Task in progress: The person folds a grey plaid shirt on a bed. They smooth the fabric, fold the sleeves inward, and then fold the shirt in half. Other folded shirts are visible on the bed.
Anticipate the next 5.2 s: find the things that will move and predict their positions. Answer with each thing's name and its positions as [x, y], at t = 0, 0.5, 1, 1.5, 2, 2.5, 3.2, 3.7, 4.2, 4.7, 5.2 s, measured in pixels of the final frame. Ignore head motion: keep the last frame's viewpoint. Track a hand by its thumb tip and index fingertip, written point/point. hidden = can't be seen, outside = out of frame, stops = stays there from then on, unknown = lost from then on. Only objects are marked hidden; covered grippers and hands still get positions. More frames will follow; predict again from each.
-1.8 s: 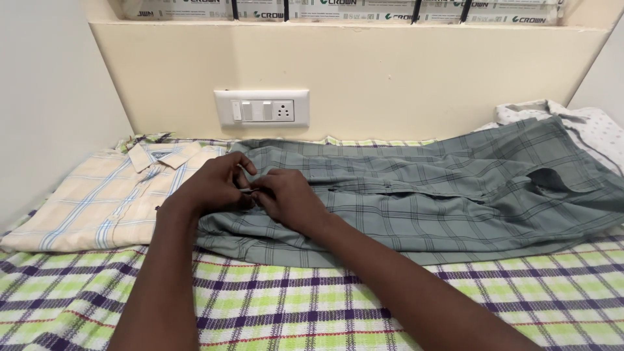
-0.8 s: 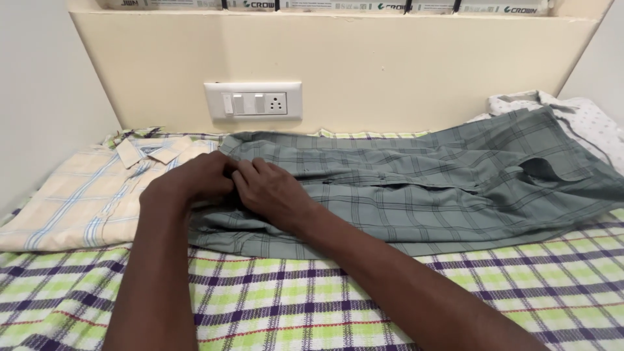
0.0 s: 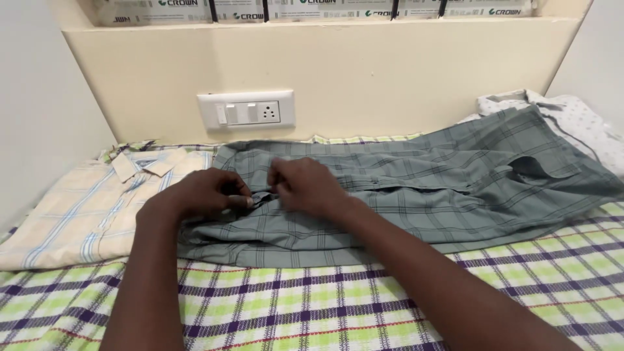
grey plaid shirt: [390, 197] [386, 210] [377, 212] [380, 213] [386, 198] [391, 198] [391, 201] [392, 201] [391, 200] [390, 199] [409, 187]
left hand: [251, 203]/[245, 198] [234, 205]/[238, 194] [271, 209]/[284, 196] [274, 195]/[272, 192] [270, 186]/[268, 187] [271, 187]/[269, 193] [271, 202]/[277, 192] [266, 201]/[269, 185] [266, 202]/[277, 194] [265, 208]/[277, 192] [305, 196]/[305, 184]
right hand: [281, 188]/[275, 182] [312, 211]/[311, 200] [314, 207]/[308, 205] [326, 193]/[321, 192] [280, 207]/[275, 205] [281, 200]/[285, 191] [282, 199]/[286, 186] [281, 204]/[275, 196] [285, 204]/[283, 198] [279, 205]/[276, 194] [329, 190]/[324, 184]

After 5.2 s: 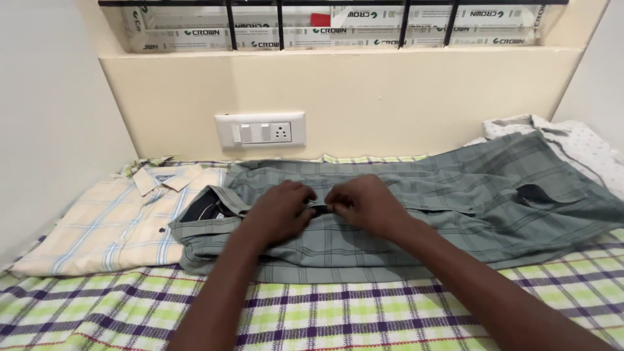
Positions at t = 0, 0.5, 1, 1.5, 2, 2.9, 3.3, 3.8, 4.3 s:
grey plaid shirt: [409, 203] [409, 210] [405, 211] [406, 210] [408, 209] [408, 211] [408, 212] [411, 209] [395, 223]
left hand: [309, 212]/[309, 201] [322, 201]/[318, 202] [319, 202]/[319, 198] [325, 209]/[317, 205] [325, 206]/[315, 201] [326, 212]/[315, 213] [322, 209]/[312, 214] [321, 211]/[321, 207] [356, 201]/[356, 192]
right hand: [332, 206]/[327, 200] [332, 210]/[336, 205] [332, 211]/[337, 203] [332, 215]/[336, 204] [331, 207]/[330, 190] [332, 212]/[337, 208] [333, 211]/[335, 204] [332, 214]/[335, 205] [384, 198]/[379, 197]

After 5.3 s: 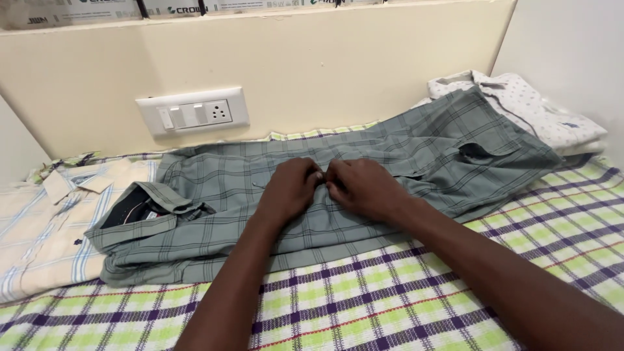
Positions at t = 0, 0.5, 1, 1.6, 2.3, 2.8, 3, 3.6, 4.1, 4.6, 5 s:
grey plaid shirt: [330, 207] [331, 205] [331, 205] [330, 207] [335, 207] [334, 214] [312, 199] [346, 212] [346, 213] [348, 215] [349, 218]
left hand: [319, 175]/[317, 174] [318, 175]/[318, 175] [321, 184]/[324, 172] [320, 188]/[320, 178] [321, 192]/[323, 182] [362, 181]/[363, 167] [363, 181]/[372, 170] [362, 164]/[358, 166] [373, 172]/[369, 164] [374, 175]/[371, 167] [377, 175]/[374, 170]
right hand: [330, 187]/[335, 178] [334, 186]/[337, 179] [331, 183]/[340, 174] [329, 187]/[326, 178] [339, 179]/[337, 170] [382, 190]/[377, 184] [384, 188]/[383, 179] [383, 178]/[385, 170] [386, 177]/[386, 170] [385, 177]/[388, 171] [384, 176]/[383, 165]

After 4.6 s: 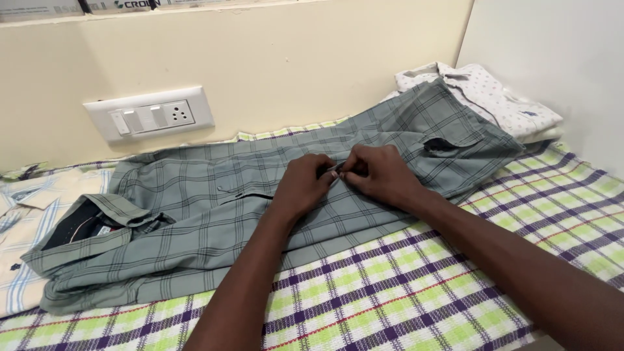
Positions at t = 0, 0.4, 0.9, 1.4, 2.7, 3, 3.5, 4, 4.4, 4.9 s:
grey plaid shirt: [310, 216] [312, 219] [275, 206] [275, 205] [294, 197] [283, 190] [238, 219] [237, 216] [237, 211] [234, 210]
left hand: [335, 174]/[332, 166] [337, 174]/[335, 169] [338, 178]/[330, 174] [339, 183]/[333, 170] [127, 202]/[101, 195] [60, 167]/[34, 153] [266, 177]/[265, 163] [317, 170]/[314, 165] [321, 169]/[318, 165] [322, 174]/[318, 170]
right hand: [345, 176]/[349, 169] [345, 174]/[343, 163] [349, 175]/[349, 169] [348, 177]/[341, 170] [333, 185]/[325, 175] [333, 179]/[330, 173] [341, 191]/[341, 187] [331, 189]/[327, 178] [329, 183]/[332, 176] [334, 181]/[336, 174]

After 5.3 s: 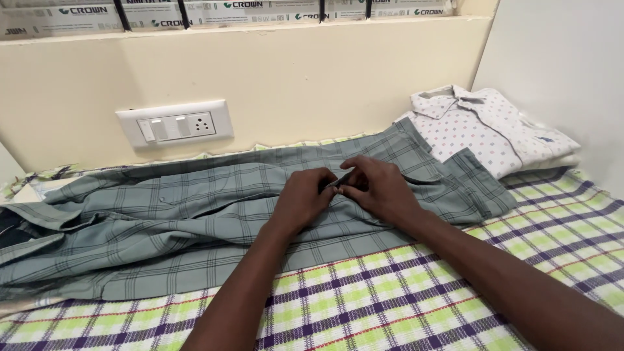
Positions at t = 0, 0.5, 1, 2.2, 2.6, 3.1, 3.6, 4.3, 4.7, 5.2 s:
grey plaid shirt: [246, 216] [246, 218] [244, 220] [259, 218] [250, 221] [254, 218] [252, 221] [263, 217] [260, 218] [258, 218]
left hand: [335, 189]/[334, 181] [335, 190]/[332, 187] [337, 193]/[326, 195] [370, 183]/[370, 168] [368, 166]/[362, 174] [370, 171]/[365, 169] [373, 174]/[369, 167] [379, 178]/[385, 170] [377, 178]/[373, 161] [379, 184]/[375, 174]
right hand: [342, 189]/[347, 173] [341, 191]/[341, 182] [342, 190]/[341, 184] [416, 164]/[417, 159] [390, 174]/[388, 168] [382, 180]/[380, 170] [382, 179]/[385, 172] [386, 177]/[392, 162] [387, 181]/[383, 173] [385, 180]/[379, 173]

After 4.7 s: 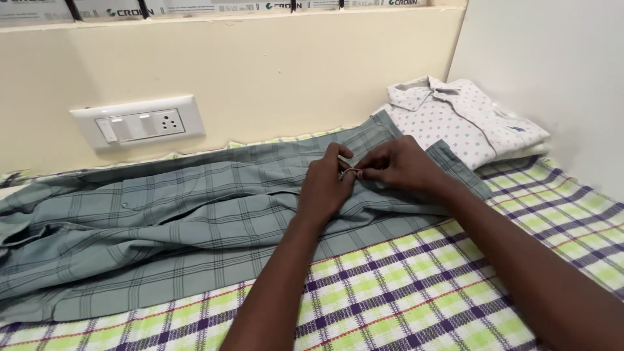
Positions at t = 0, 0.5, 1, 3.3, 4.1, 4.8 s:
grey plaid shirt: [231, 220] [229, 221] [230, 224] [254, 196] [263, 212] [251, 217]
left hand: [353, 173]/[348, 156] [355, 180]/[351, 169] [356, 191]/[354, 171] unknown
right hand: [363, 176]/[359, 168] [361, 175]/[355, 168] [372, 186]/[371, 178] [455, 203]/[451, 195] [347, 146]/[348, 148] [343, 274]/[345, 258]

